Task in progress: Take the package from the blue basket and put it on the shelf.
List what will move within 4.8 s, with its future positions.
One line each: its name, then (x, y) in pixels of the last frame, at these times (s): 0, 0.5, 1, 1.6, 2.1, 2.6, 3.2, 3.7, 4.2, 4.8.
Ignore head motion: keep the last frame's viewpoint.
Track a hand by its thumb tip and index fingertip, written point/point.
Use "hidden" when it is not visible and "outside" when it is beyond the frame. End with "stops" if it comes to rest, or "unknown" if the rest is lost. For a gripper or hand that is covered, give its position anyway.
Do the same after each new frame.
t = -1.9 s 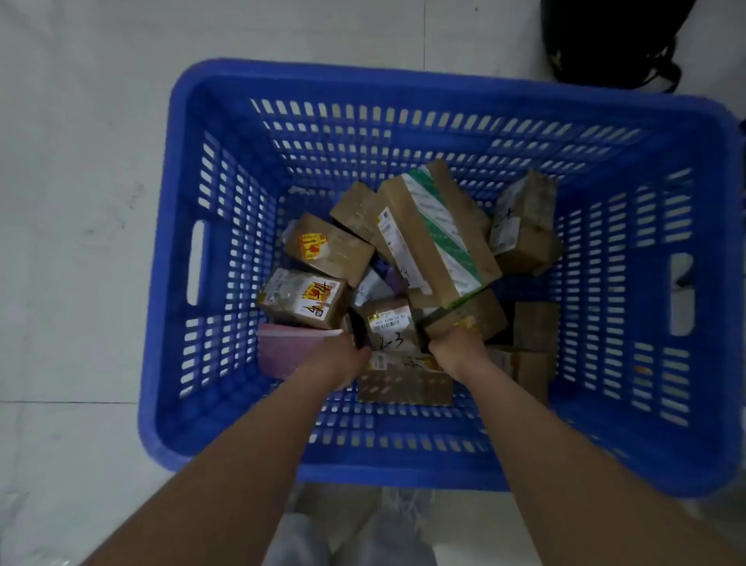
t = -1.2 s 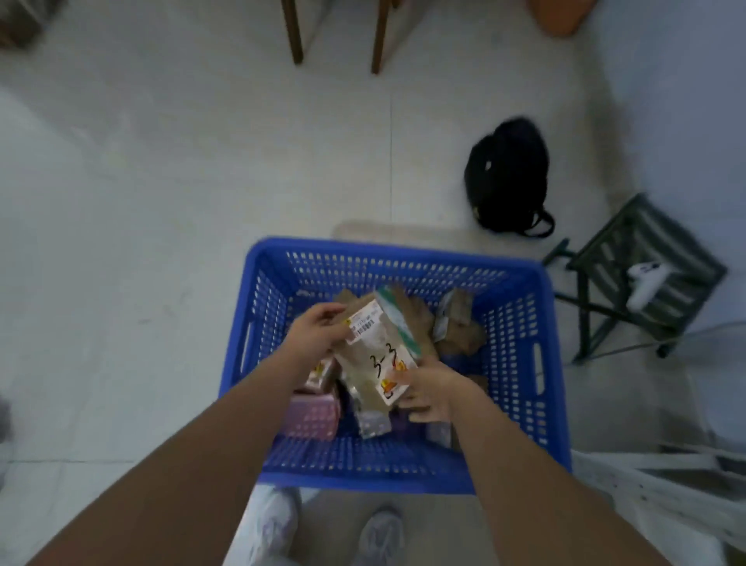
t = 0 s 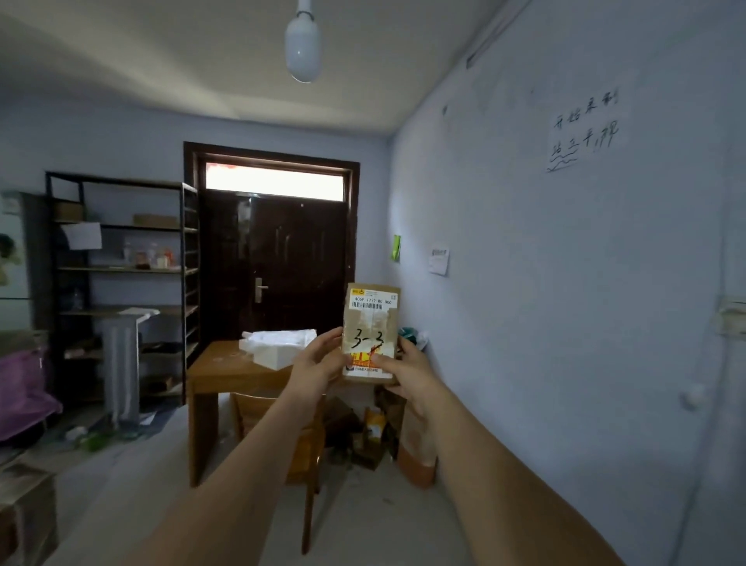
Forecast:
small cardboard box marked 3-3: (371, 333) (442, 333) (702, 390) hidden hidden hidden hidden hidden hidden hidden
left hand: (351, 356)/(345, 330) (437, 375)/(422, 326) (683, 453)/(661, 363) unknown
right hand: (367, 357)/(379, 336) (434, 360)/(449, 341) (692, 450)/outside unknown

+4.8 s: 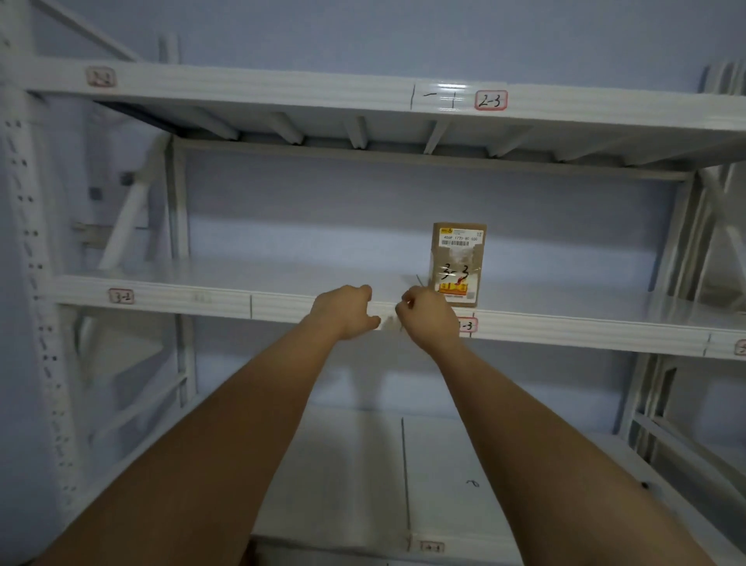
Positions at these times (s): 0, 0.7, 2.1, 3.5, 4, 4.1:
left hand: (379, 315)/(365, 295) outside outside outside outside outside
right hand: (403, 302)/(403, 301) outside outside outside outside outside

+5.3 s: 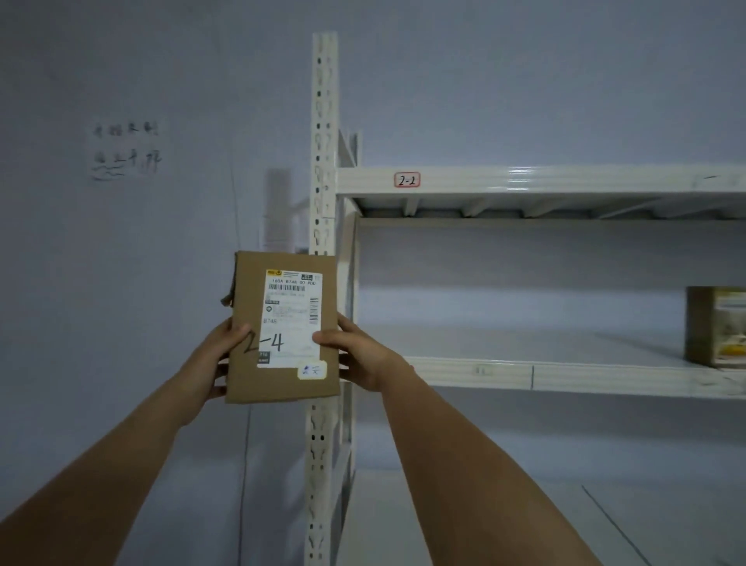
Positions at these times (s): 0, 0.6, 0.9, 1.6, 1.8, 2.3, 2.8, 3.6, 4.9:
large flat cardboard box marked 2-4: (283, 327) (503, 285) outside outside outside outside outside outside outside
left hand: (252, 321)/(259, 317) (472, 288)/(451, 277) (716, 284)/(678, 272) outside outside outside outside outside outside
right hand: (313, 342)/(311, 315) (528, 304)/(525, 278) outside outside outside outside outside outside outside

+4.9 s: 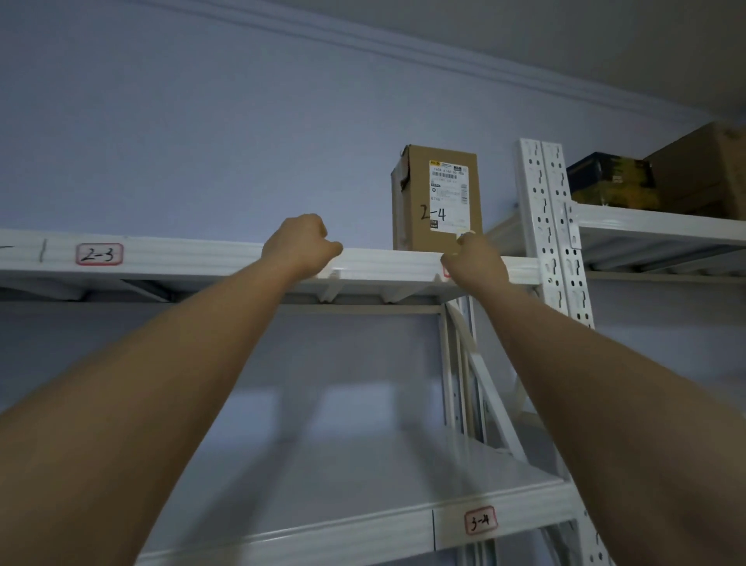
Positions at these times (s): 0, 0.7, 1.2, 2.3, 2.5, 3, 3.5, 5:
left hand: (335, 243)/(329, 244) outside unknown
right hand: (450, 256)/(455, 251) outside unknown

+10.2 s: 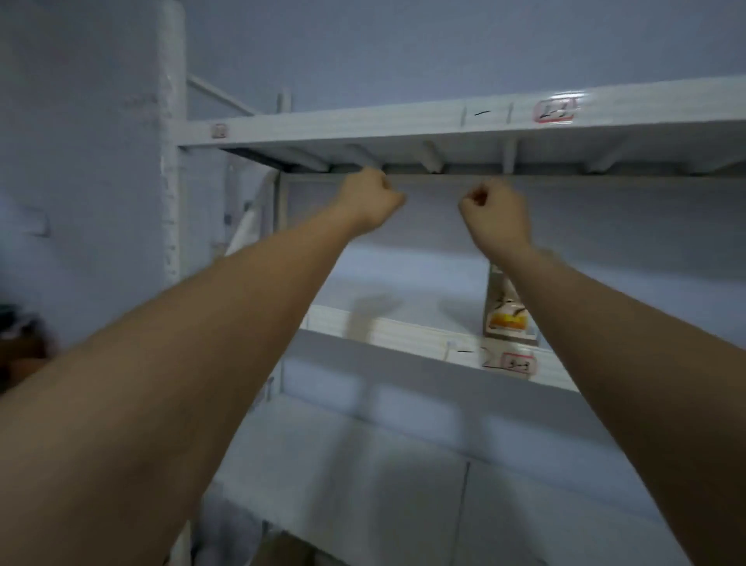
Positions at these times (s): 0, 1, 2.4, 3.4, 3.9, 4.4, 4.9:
left hand: (396, 199)/(384, 206) outside outside outside outside outside outside
right hand: (467, 199)/(464, 205) outside outside outside outside outside outside

